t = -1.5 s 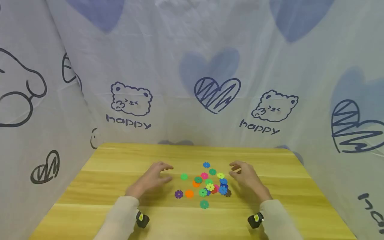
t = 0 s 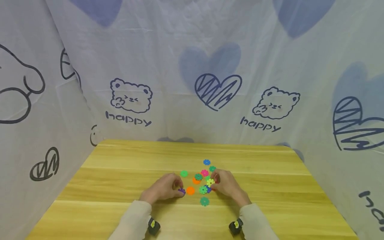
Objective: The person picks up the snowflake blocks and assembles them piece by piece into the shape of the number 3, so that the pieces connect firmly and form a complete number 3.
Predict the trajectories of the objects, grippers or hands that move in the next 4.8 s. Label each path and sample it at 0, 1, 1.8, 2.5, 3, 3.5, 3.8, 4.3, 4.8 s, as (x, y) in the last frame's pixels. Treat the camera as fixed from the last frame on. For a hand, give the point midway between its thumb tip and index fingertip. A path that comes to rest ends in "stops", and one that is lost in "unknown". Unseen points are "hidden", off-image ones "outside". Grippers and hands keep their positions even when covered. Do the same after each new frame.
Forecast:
purple snowflake block: (182, 191) (182, 180) (189, 182) (192, 183) (192, 185) (191, 185) (191, 185) (192, 184) (189, 177)
yellow snowflake block: (210, 182) (207, 180) (200, 179) (198, 181) (197, 182) (196, 183) (196, 184) (195, 182) (196, 179)
left hand: (182, 189) (183, 177) (189, 178) (190, 178) stops
right hand: (208, 180) (208, 174) (200, 175) (198, 178) (198, 179) (198, 179) (198, 179) (197, 179) (199, 177)

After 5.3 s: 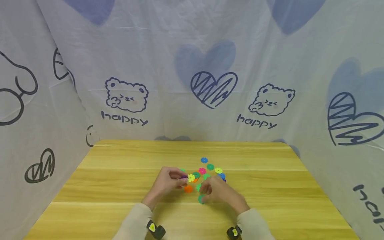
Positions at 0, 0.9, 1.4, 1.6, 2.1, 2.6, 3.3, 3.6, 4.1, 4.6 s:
teal green snowflake block: (201, 199) (203, 186) (202, 180) (200, 179) (200, 178) (199, 179) (198, 181) stops
right hand: (198, 193) (201, 182) (200, 175) (199, 175) (198, 176) stops

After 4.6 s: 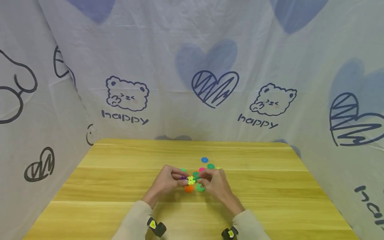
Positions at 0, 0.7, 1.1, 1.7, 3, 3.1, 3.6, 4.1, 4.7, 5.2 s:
light green snowflake block: (200, 188) (200, 188) (200, 188) (200, 188) (199, 176) (199, 175) (198, 175) (196, 176) (195, 177) (195, 178)

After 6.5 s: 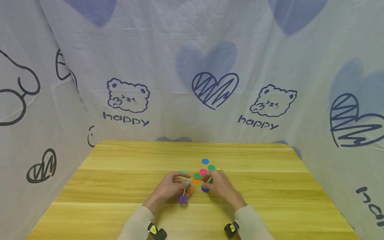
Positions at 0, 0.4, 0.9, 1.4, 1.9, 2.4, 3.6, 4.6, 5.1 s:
purple snowflake block: (183, 199) (184, 199) (183, 200) (183, 203) (182, 204) (181, 206) stops
yellow snowflake block: (184, 192) (184, 192) (183, 193) (184, 195) (184, 196) (183, 199) stops
teal green snowflake block: (187, 186) (187, 187) (186, 188) (187, 190) (187, 192) (187, 194) (186, 195) (182, 193) (183, 194)
dark blue snowflake block: (205, 189) (205, 188) (204, 190) (204, 184) (201, 183) (199, 185) (197, 187) (191, 182) (193, 183)
left hand: (189, 176) (189, 176) (188, 177) (190, 179) (191, 181) (191, 185) (191, 184) (188, 178) (189, 179)
right hand: (200, 180) (204, 185) (203, 187) (203, 179) (199, 176) (197, 179) (196, 179) (207, 181) (208, 185)

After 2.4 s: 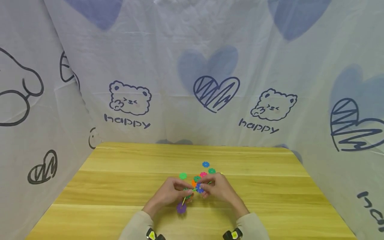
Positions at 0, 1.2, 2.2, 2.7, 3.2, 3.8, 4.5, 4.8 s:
dark blue snowflake block: (200, 188) (198, 189) (192, 184) stops
red snowflake block: hidden hidden (213, 188) (214, 189) (213, 188) (205, 183) (202, 183) (202, 182)
right hand: (197, 181) (196, 182) (208, 184) (208, 188) (208, 187) (203, 180) (199, 182) (200, 181)

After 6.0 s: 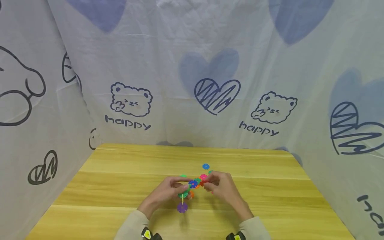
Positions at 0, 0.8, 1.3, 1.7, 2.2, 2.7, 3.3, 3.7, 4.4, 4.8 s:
purple snowflake block: (182, 208) (184, 210) (181, 208) (183, 208) (185, 209) (183, 209) (192, 222) (190, 219) (192, 221) (188, 222)
yellow snowflake block: (182, 200) (184, 202) (182, 200) (184, 200) (185, 201) (183, 201) (188, 215) (186, 211) (189, 214) (185, 215)
teal green snowflake block: (183, 195) (184, 196) (183, 194) (185, 195) (186, 196) (184, 195) (185, 208) (183, 204) (185, 207) (183, 207)
light green snowflake block: (188, 190) (190, 191) (188, 190) (189, 190) (190, 189) (189, 188) (187, 200) stops
dark blue snowflake block: (193, 184) (194, 185) (193, 184) (195, 184) (195, 185) (194, 183) (190, 194) stops
red snowflake block: (202, 183) (202, 184) (203, 184) (202, 184) (201, 183) (200, 183) (195, 188) (192, 187) (195, 188) (195, 189)
right hand: (202, 181) (201, 183) (203, 181) (201, 182) (199, 183) (200, 181) (196, 185) (210, 183) (210, 190) (205, 182)

